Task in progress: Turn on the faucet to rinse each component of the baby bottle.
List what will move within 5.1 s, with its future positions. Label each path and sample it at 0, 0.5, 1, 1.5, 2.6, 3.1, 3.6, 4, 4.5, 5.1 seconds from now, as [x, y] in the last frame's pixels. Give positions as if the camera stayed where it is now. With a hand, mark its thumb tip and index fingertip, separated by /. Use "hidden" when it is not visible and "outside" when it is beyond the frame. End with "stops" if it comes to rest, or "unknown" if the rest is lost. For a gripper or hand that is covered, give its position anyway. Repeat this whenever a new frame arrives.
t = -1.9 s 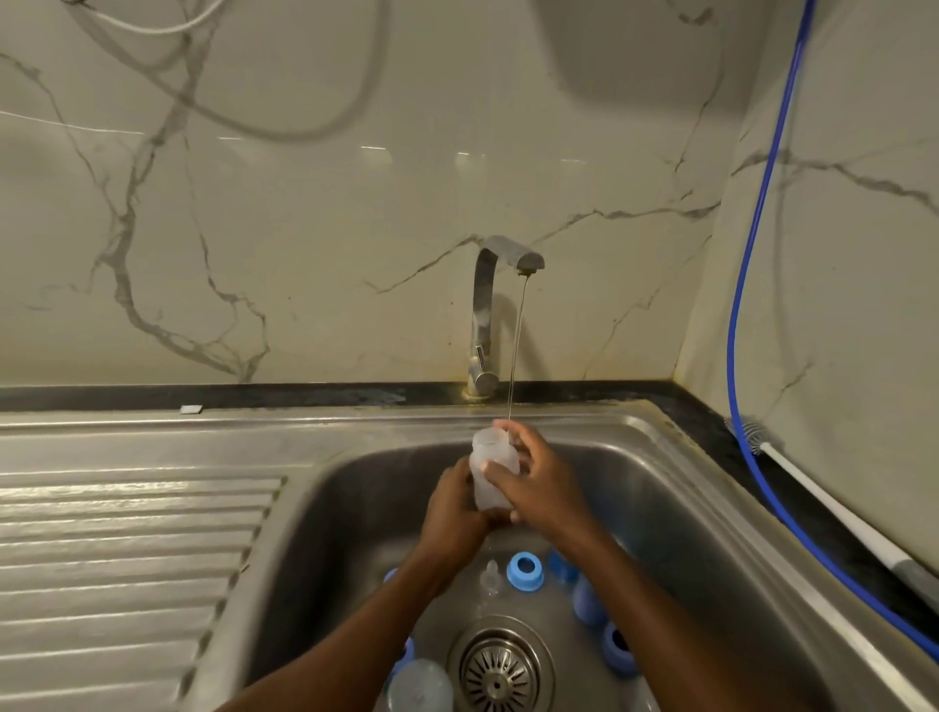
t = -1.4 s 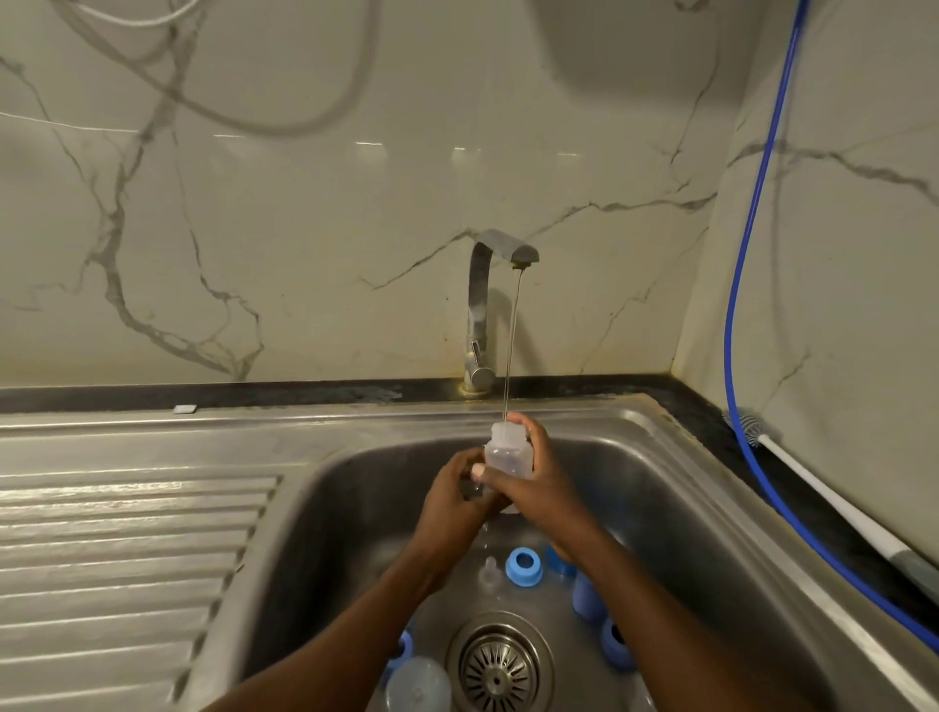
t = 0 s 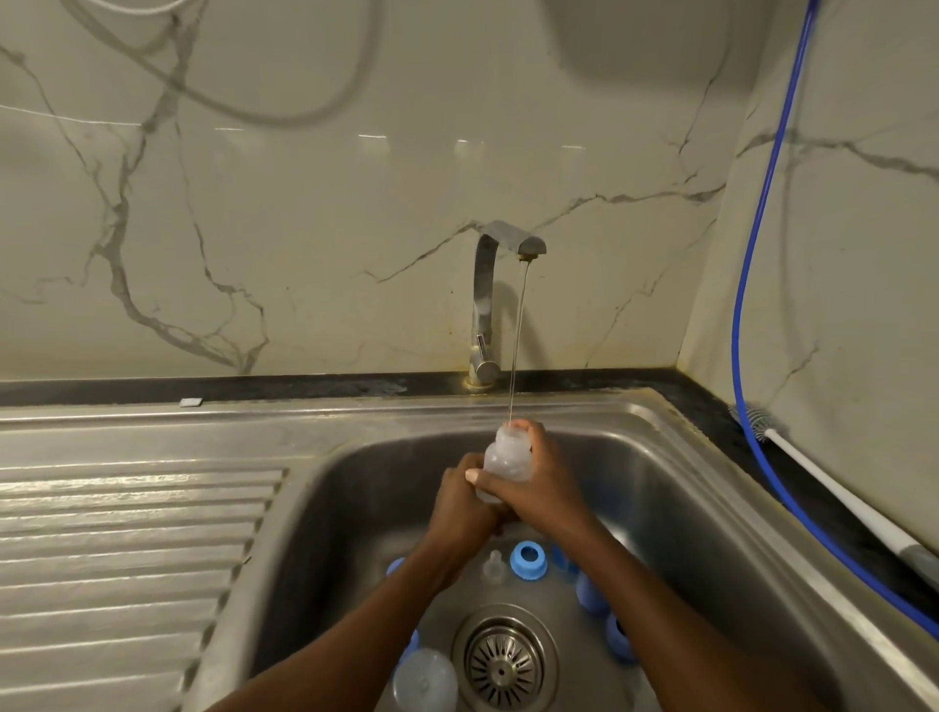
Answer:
small clear baby bottle: [505, 464] [514, 462] [506, 447] [510, 449] [504, 600] [488, 554] [499, 555] [471, 527] [467, 542] [464, 544]
clear bottle nipple: [494, 567] [494, 567] [494, 567] [494, 567] [494, 567] [494, 567] [494, 567] [494, 567] [502, 553] [510, 538]
left hand: [525, 497]/[508, 466] [530, 507]/[523, 465] [510, 501]/[499, 459] [517, 496]/[501, 455] [447, 493]/[451, 459] [479, 551]/[486, 522] [499, 598]/[515, 519] [478, 547]/[470, 490] [475, 547]/[457, 494] [468, 553]/[454, 497]
right hand: [474, 469]/[506, 418] [498, 457]/[521, 407] [492, 472]/[504, 420] [484, 466]/[518, 419] [516, 636]/[491, 577] [527, 605]/[513, 566] [503, 577]/[529, 533] [487, 520]/[509, 514] [506, 559]/[489, 527] [533, 530]/[521, 531]

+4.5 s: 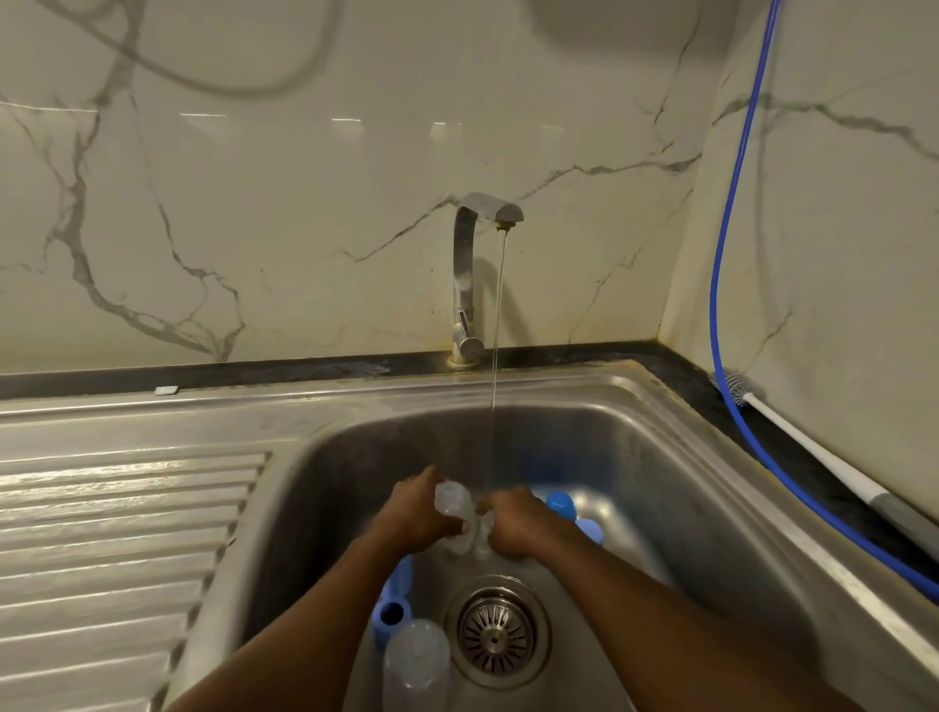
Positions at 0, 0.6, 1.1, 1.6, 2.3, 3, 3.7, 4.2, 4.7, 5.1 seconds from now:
clear bottle nipple: [491, 526] [499, 511] [493, 449] [489, 442] [485, 440] [490, 423] [486, 421] [500, 531] [492, 530] [485, 534]
left hand: [464, 522]/[445, 472] [458, 528]/[442, 474] [492, 459]/[496, 430] [487, 452]/[488, 432] [488, 464]/[493, 441] [487, 457]/[487, 446] [480, 448]/[482, 441] [461, 465]/[471, 441] [468, 475]/[468, 450] [471, 475]/[470, 450]
right hand: [495, 532]/[478, 503] [521, 502]/[509, 504] [491, 448]/[488, 442] [496, 431]/[485, 427] [473, 450]/[476, 436] [488, 424]/[487, 410] [474, 430]/[476, 408] [515, 513]/[514, 522] [503, 527]/[500, 529] [487, 537]/[489, 508]

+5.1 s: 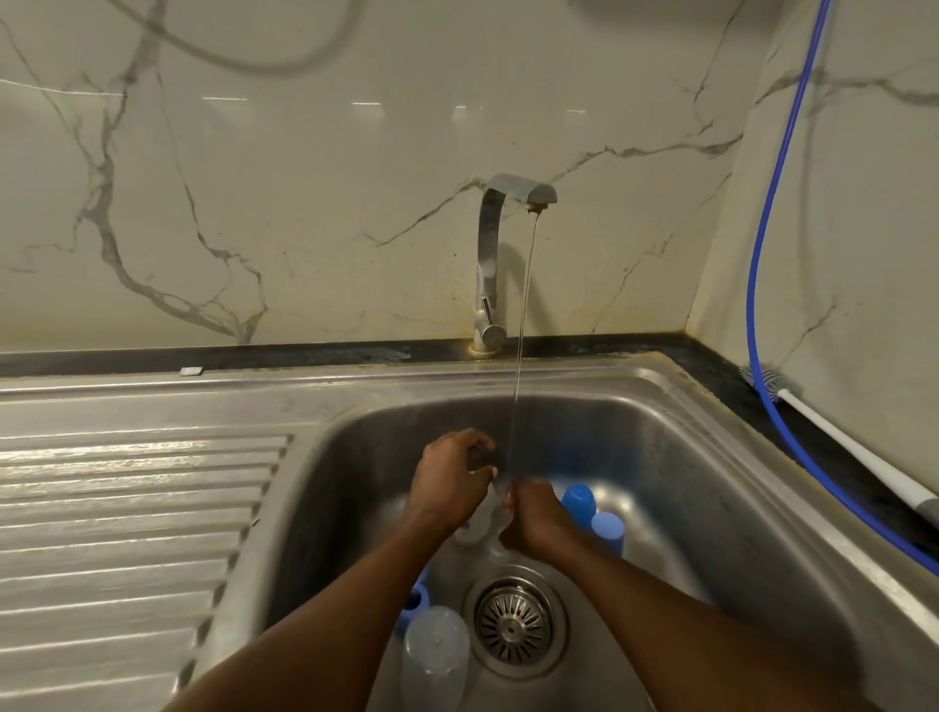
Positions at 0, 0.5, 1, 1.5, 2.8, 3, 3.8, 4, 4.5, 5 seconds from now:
clear bottle nipple: [505, 524] [504, 549] stops
light blue screw ring: [532, 526] [528, 526] [526, 523] [512, 431] [519, 436] [521, 436] [534, 508] [528, 528] [520, 533] [532, 536]
left hand: [491, 464]/[490, 439] [492, 465]/[490, 439] [491, 462]/[491, 437] [503, 447]/[509, 416] [500, 451]/[511, 456] [495, 453]/[507, 456] [485, 457]/[496, 431] [491, 463]/[499, 437] [491, 461]/[500, 438] [485, 457]/[495, 433]
right hand: [506, 527]/[508, 498] [540, 516]/[525, 498] [536, 515]/[521, 496] [502, 452]/[507, 418] [516, 427]/[499, 406] [503, 455]/[503, 417] [536, 514]/[530, 493] [539, 521]/[530, 524] [506, 540]/[518, 490] [576, 488]/[566, 473]

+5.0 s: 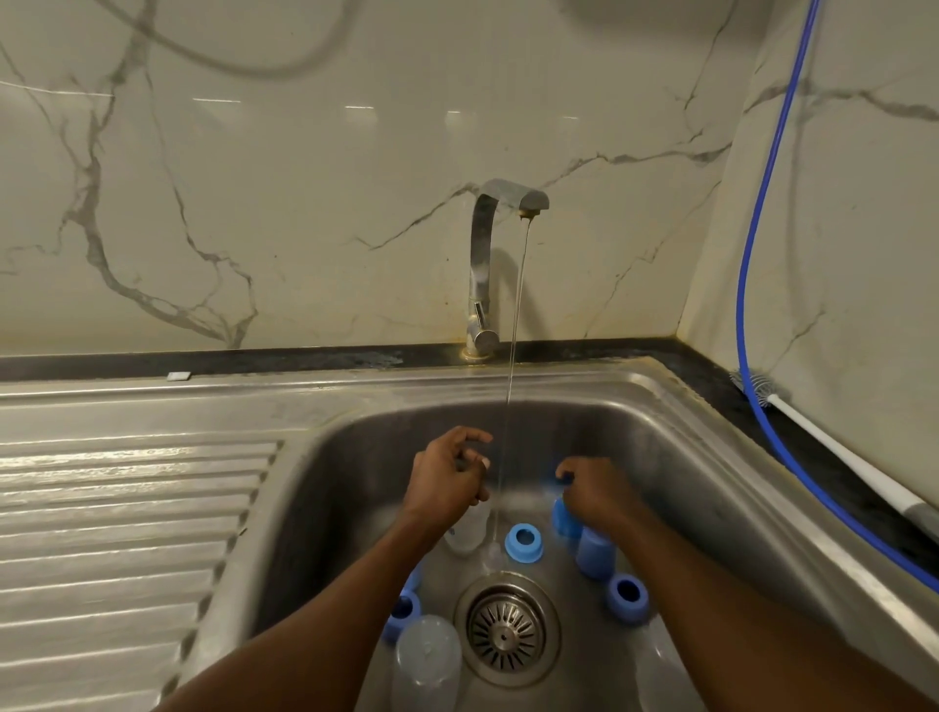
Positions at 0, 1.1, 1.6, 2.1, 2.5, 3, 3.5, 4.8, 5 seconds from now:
translucent blue domed cap: [566, 515] [521, 429] [510, 443] [497, 420] [493, 431] [500, 446] [544, 484] [555, 518] [559, 523]
left hand: [477, 463]/[487, 438] [513, 467]/[513, 427] [503, 471]/[495, 430] [499, 463]/[485, 428] [500, 473]/[479, 418] [493, 486]/[506, 442] [482, 479]/[475, 420] [469, 451]/[463, 413] [464, 433]/[457, 406]
right hand: [569, 493]/[559, 478] [487, 437]/[493, 436] [482, 446]/[491, 426] [478, 441]/[495, 408] [484, 441]/[500, 407] [500, 438]/[494, 409] [543, 498]/[534, 464] [560, 506]/[552, 475] [552, 471]/[554, 449]

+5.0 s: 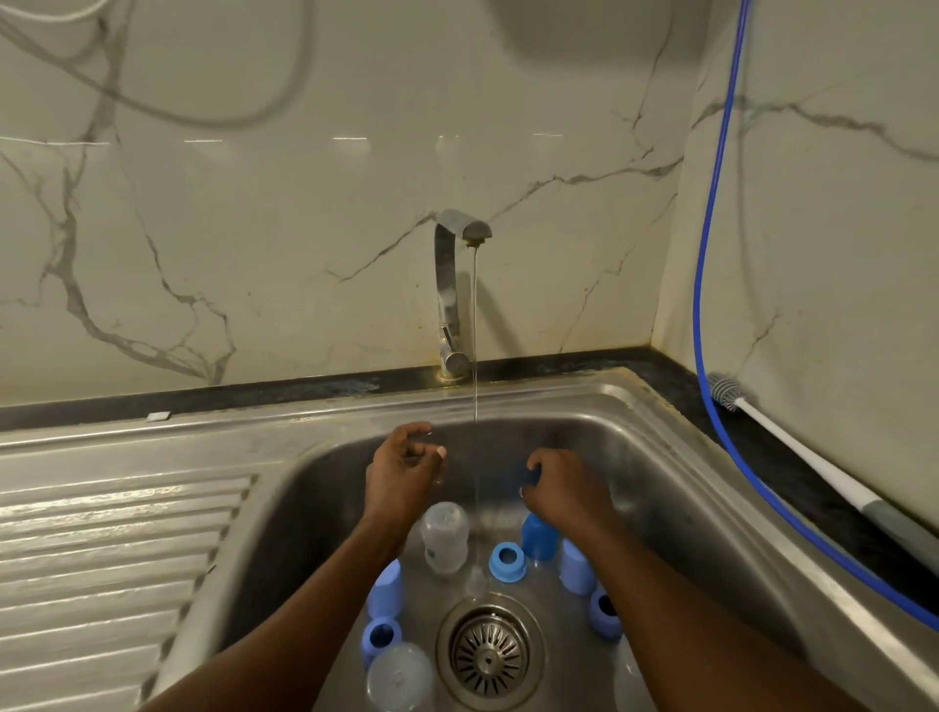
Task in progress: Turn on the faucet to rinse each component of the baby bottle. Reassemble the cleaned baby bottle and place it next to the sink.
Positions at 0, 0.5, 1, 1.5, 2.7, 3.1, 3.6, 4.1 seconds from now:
chrome faucet lever: [449, 342] [452, 339] [425, 366] [435, 362] [454, 340] stops
left hand: [436, 456]/[430, 429] [452, 325]/[449, 323] [423, 370]/[416, 369] [425, 363]/[432, 360] [438, 401]/[427, 374] [460, 486]/[457, 441] [461, 508]/[454, 459] [476, 494]/[488, 478]
right hand: [529, 487]/[532, 465] [511, 468]/[506, 456] [530, 473]/[511, 465] [488, 518]/[482, 491] [520, 482]/[503, 482] [518, 510]/[509, 507] [513, 573]/[515, 570] [482, 602]/[495, 584]

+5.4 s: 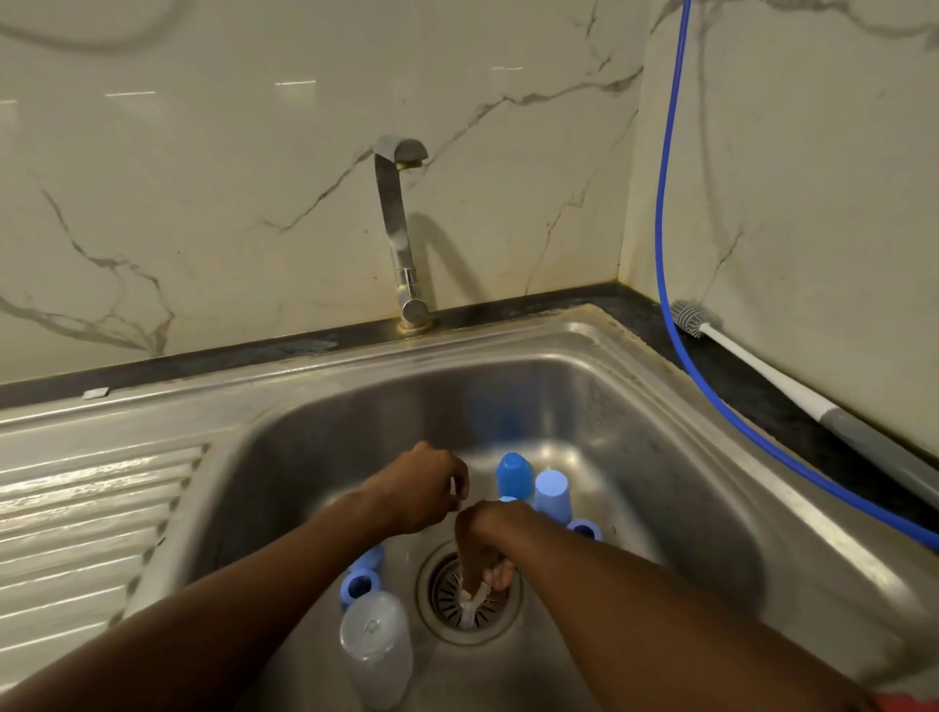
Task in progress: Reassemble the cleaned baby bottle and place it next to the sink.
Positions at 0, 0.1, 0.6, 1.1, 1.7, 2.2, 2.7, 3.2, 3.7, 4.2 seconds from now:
clear bottle nipple: [472, 603] [472, 590] [493, 476] [514, 370] [497, 363] [485, 422] [478, 397] [406, 394] [387, 390] [392, 399]
light blue screw ring: [508, 502] [510, 505] [523, 516] [521, 498] [411, 419] [398, 418] [388, 412] [364, 402] [357, 391] [367, 401]
left hand: [457, 492]/[465, 488] [457, 478]/[464, 482] [517, 513]/[509, 482] [518, 505]/[515, 470] [429, 436]/[432, 376] [424, 435]/[418, 384] [398, 415]/[396, 387] [373, 410]/[377, 384] [370, 401]/[378, 383] [370, 413]/[386, 392]
right hand: [464, 580]/[483, 569] [470, 566]/[487, 554] [501, 427]/[514, 404] [500, 374]/[506, 347] [494, 394]/[501, 389] [475, 401]/[483, 394] [463, 402]/[473, 400] [411, 402]/[421, 367] [381, 376]/[377, 395] [394, 403]/[391, 394]

